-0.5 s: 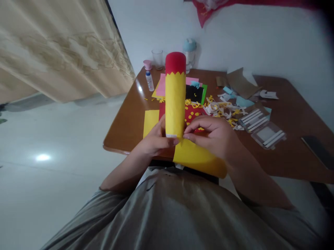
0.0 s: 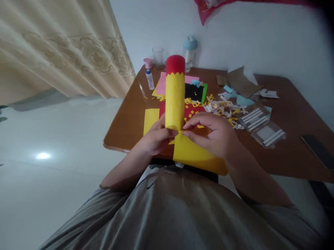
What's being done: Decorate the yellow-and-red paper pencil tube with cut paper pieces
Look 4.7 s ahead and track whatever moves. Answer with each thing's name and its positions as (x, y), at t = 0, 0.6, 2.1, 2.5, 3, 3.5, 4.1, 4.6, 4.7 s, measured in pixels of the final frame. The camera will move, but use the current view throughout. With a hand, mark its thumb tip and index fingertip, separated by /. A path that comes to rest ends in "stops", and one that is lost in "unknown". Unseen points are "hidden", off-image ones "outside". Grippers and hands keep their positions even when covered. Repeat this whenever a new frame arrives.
yellow-and-red paper pencil tube: (175, 95) (175, 96) (174, 98) (173, 101) (164, 99) (149, 108) stops
yellow paper sheet: (198, 153) (197, 153) (194, 156) (194, 156) (192, 145) (197, 114) (182, 115) (180, 128) (181, 128)
right hand: (184, 133)/(185, 132) (179, 137)/(179, 134) (180, 140)/(181, 143) (180, 140)/(180, 142) (175, 132)/(177, 124) (181, 86)/(184, 83) (180, 145)/(175, 146) (187, 150)/(182, 151) (187, 152)/(182, 152)

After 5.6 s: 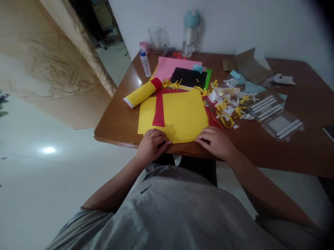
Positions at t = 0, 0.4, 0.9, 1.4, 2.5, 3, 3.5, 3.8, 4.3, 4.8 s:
left hand: (170, 142)/(168, 143) (170, 140)/(166, 142) (169, 140)/(169, 139) (179, 159)/(175, 144) (186, 161)/(180, 140) (190, 164)/(185, 141) (196, 170)/(194, 139) (196, 168)/(193, 139) (194, 162)/(192, 139) (197, 163)/(192, 139)
right hand: (197, 139)/(197, 142) (197, 137)/(201, 140) (197, 137)/(200, 138) (198, 137)/(200, 138) (203, 134)/(206, 137) (204, 133)/(205, 136) (207, 135)/(204, 134) (197, 150)/(194, 139) (216, 146)/(209, 138) (219, 146)/(217, 135)

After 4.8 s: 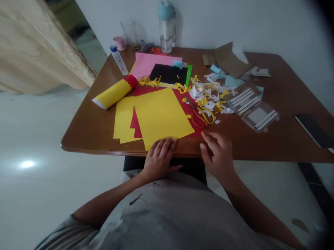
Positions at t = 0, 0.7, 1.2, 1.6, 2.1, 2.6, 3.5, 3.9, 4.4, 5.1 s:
yellow paper sheet: (162, 117) (162, 117) (162, 117) (163, 121) (180, 113) (179, 113) (176, 115) (172, 115) (164, 120) (148, 125)
left hand: (182, 163)/(175, 139) (160, 161)/(159, 148) (166, 161)/(165, 146) (158, 157)/(164, 150) (184, 162)/(187, 128) (171, 57)/(165, 73) (157, 76)/(154, 75) (154, 77)/(150, 72) (160, 84)/(154, 72) (162, 97)/(157, 92)
right hand: (201, 145)/(199, 133) (180, 158)/(182, 138) (182, 152)/(175, 143) (204, 136)/(200, 135) (195, 113)/(192, 119) unknown

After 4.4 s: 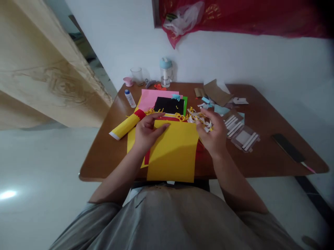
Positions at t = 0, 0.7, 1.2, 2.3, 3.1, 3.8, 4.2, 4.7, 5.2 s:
yellow paper sheet: (173, 151) (165, 160) (167, 158) (163, 158) (176, 158) (178, 159) (182, 158) (186, 157) (185, 156)
left hand: (169, 125)/(164, 115) (174, 139)/(171, 136) (169, 141)/(165, 138) (155, 141)/(149, 139) (171, 135)/(171, 135) (172, 135)/(172, 137) (170, 137)/(170, 139) (163, 138)/(162, 139) (154, 137)/(152, 136)
right hand: (196, 122)/(197, 113) (183, 138)/(179, 140) (188, 140)/(185, 141) (207, 144)/(206, 144) (184, 135)/(180, 136) (187, 135)/(181, 137) (193, 136)/(189, 138) (201, 136)/(198, 138) (206, 137)/(204, 137)

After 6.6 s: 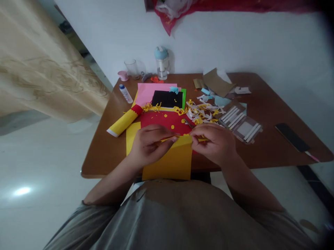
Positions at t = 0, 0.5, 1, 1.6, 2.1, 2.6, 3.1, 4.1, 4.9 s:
yellow paper sheet: (169, 159) (159, 155) (153, 156) (170, 163) (176, 161) (183, 148) (171, 145) (158, 142) (151, 142)
left hand: (176, 139)/(179, 139) (156, 140)/(159, 138) (134, 145)/(135, 143) (163, 142)/(165, 145) (160, 142)/(160, 144) (134, 133)/(132, 130) unknown
right hand: (195, 137)/(191, 140) (201, 139)/(198, 142) (199, 139)/(198, 122) (180, 143)/(171, 141) (187, 142)/(177, 139) (217, 129)/(216, 124) (186, 130)/(183, 119) unknown

